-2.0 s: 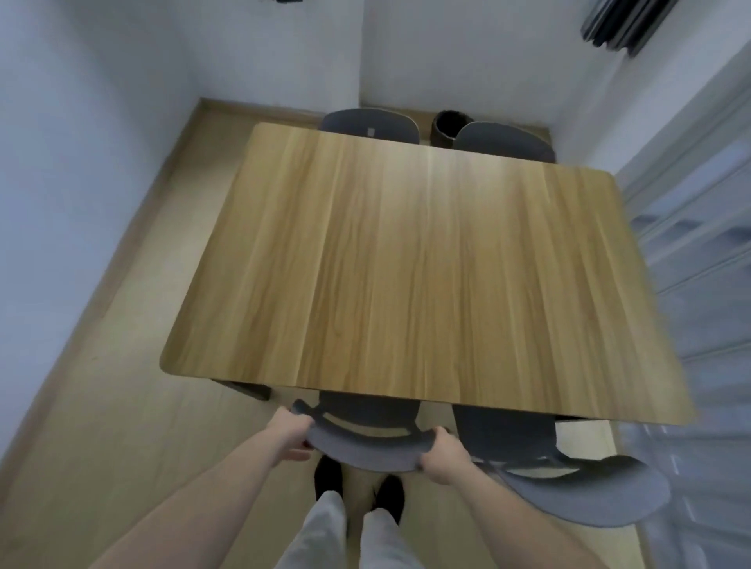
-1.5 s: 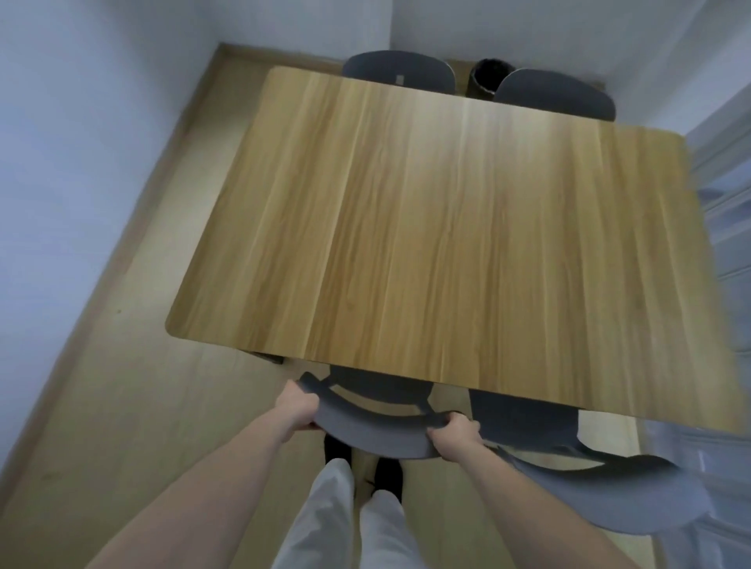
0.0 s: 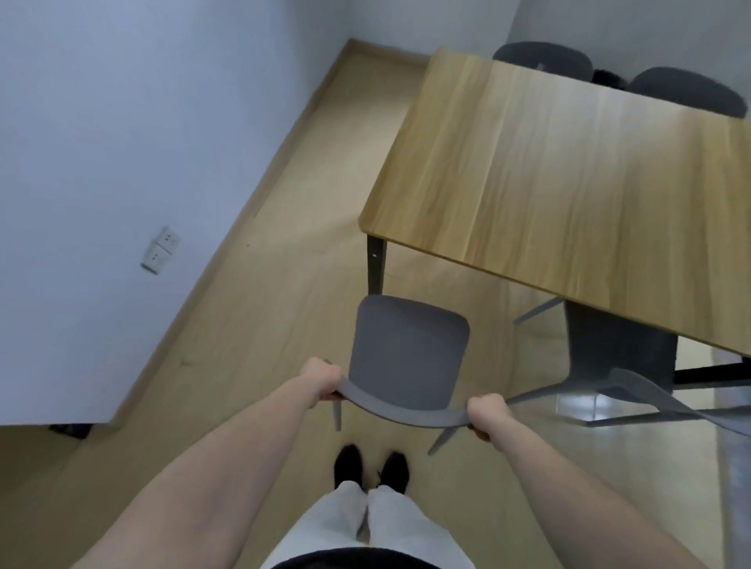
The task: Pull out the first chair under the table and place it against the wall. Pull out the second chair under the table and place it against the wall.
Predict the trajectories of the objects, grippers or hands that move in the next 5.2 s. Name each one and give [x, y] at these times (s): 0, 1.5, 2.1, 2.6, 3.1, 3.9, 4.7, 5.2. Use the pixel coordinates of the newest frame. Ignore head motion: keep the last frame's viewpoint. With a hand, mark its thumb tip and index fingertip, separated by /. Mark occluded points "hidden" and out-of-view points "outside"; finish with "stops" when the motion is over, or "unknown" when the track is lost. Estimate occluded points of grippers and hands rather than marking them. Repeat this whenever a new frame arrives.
gray plastic chair: [405, 366] [281, 404] [257, 390] [203, 371] [179, 363] [166, 360] [160, 337] [160, 337]
left hand: [336, 379]/[338, 379] [134, 351]/[127, 357] [63, 363]/[41, 369] outside outside outside outside/[13, 323] [249, 378]/[270, 358]
right hand: [477, 409]/[469, 419] [157, 296]/[179, 319] [118, 299]/[125, 307] [17, 260]/[34, 272] outside outside [99, 345]/[116, 320] [322, 406]/[334, 364]

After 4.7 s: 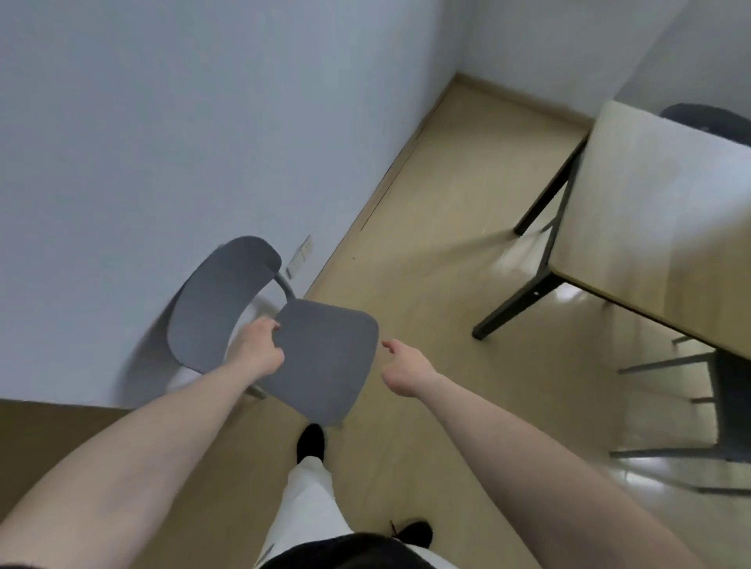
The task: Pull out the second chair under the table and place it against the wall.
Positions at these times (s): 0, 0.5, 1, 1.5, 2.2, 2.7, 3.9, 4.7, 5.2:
gray plastic chair: [730, 411] [730, 411] [730, 411] [730, 411] [730, 411] [748, 464] [697, 456] [655, 465] [596, 436]
left hand: [276, 350]/[277, 326] [555, 424]/[562, 404] [683, 400]/[694, 390] outside outside outside outside outside/[749, 485] [595, 510]/[583, 482]
right hand: [392, 366]/[385, 339] [644, 467]/[631, 421] outside outside outside outside outside outside [640, 492]/[634, 477]

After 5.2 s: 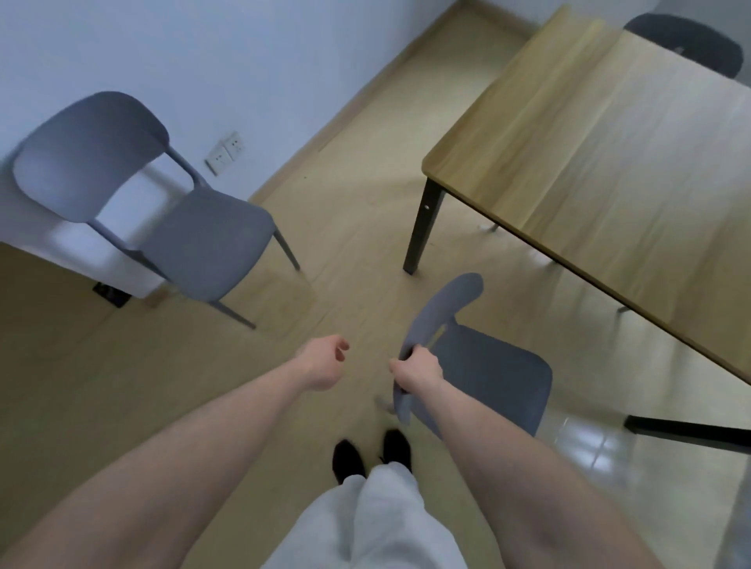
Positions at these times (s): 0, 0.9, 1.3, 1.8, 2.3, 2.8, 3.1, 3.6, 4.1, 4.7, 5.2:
gray plastic chair: [472, 366] [423, 375] [391, 349] [352, 286] [355, 281] [367, 274] [355, 250] [336, 206] [316, 178] [284, 174] [267, 171]
left hand: [332, 364]/[346, 348] [362, 328]/[360, 333] [310, 298]/[302, 302] [236, 246]/[232, 253] [228, 233]/[220, 240] [258, 192]/[258, 198] [252, 164]/[259, 170] [228, 104]/[227, 100] [206, 77]/[192, 63] [162, 68]/[161, 69] [141, 63]/[145, 67]
right hand: [396, 364]/[409, 359] [400, 274]/[406, 284] [370, 247]/[380, 252] [308, 194]/[318, 196] [306, 181]/[310, 184] [345, 164]/[353, 167] [343, 136]/[351, 137] [301, 73]/[302, 76] [248, 33]/[249, 36] [195, 28]/[208, 36] [176, 36]/[185, 42]

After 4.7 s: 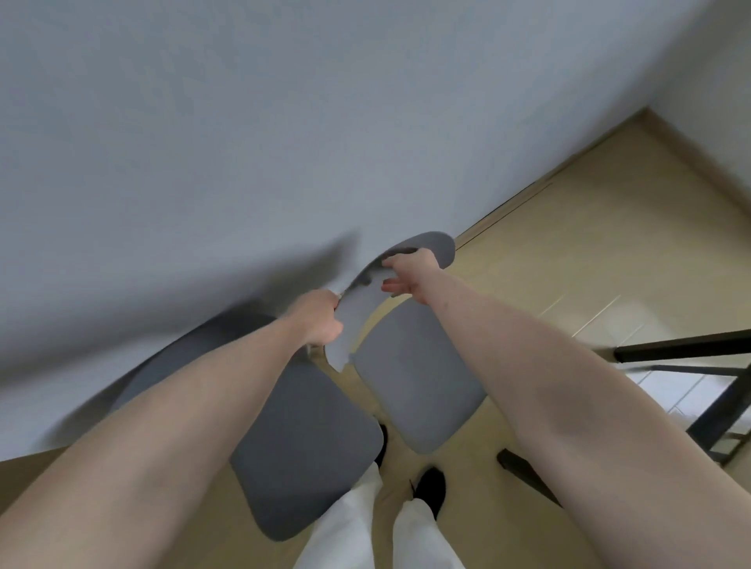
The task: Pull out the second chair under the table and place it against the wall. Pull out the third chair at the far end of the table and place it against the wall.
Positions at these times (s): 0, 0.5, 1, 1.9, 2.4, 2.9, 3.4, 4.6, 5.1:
gray plastic chair: [405, 352] [383, 335] [384, 338] [377, 318] stops
left hand: [332, 326]/[331, 329] [301, 287]/[304, 289] [302, 306]/[307, 272] [639, 411]/[659, 393] outside outside outside outside outside
right hand: [388, 268]/[395, 263] [357, 263]/[360, 254] [364, 279]/[367, 262] outside outside outside outside outside outside

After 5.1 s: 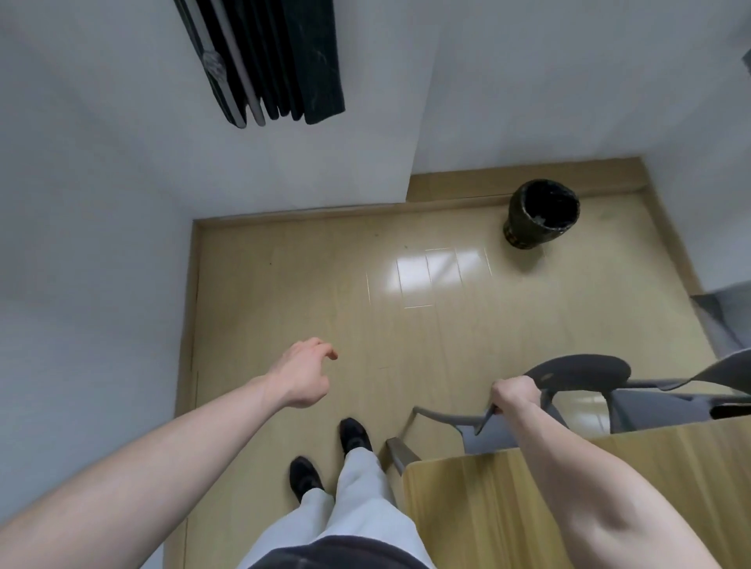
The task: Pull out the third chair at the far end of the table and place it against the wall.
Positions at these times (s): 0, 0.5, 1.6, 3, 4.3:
gray plastic chair with sticker: [534, 408] [471, 374] [317, 383] outside outside
left hand: [316, 375]/[335, 354] [269, 374]/[285, 351] outside outside outside
right hand: [498, 397]/[503, 404] [425, 336]/[427, 345] [217, 469]/[215, 465] outside outside

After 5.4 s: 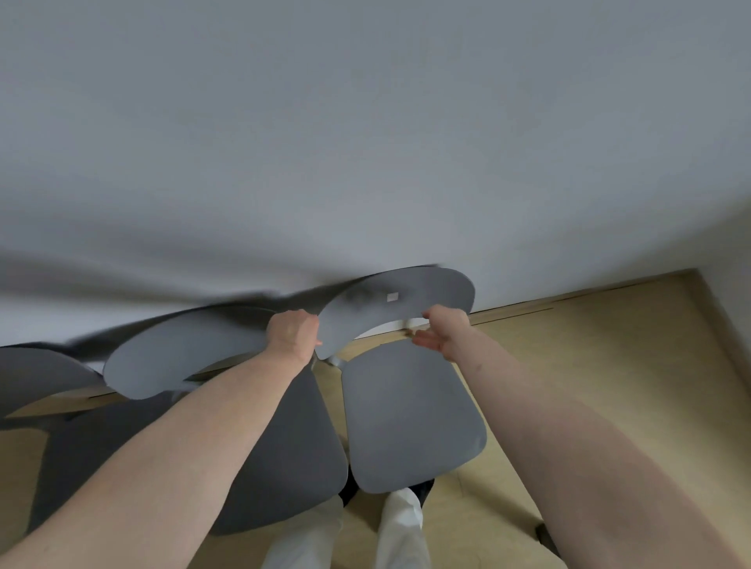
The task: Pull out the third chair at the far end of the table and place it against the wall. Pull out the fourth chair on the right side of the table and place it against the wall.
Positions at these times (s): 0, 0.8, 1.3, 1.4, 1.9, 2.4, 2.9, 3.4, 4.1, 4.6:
gray plastic chair with sticker: [405, 381] [383, 351] [383, 351] [383, 351] [383, 351] hidden hidden hidden hidden hidden
left hand: [316, 339]/[299, 335] [567, 478]/[561, 477] outside outside outside outside outside outside outside outside
right hand: [428, 318]/[426, 318] outside outside outside outside outside outside outside outside outside

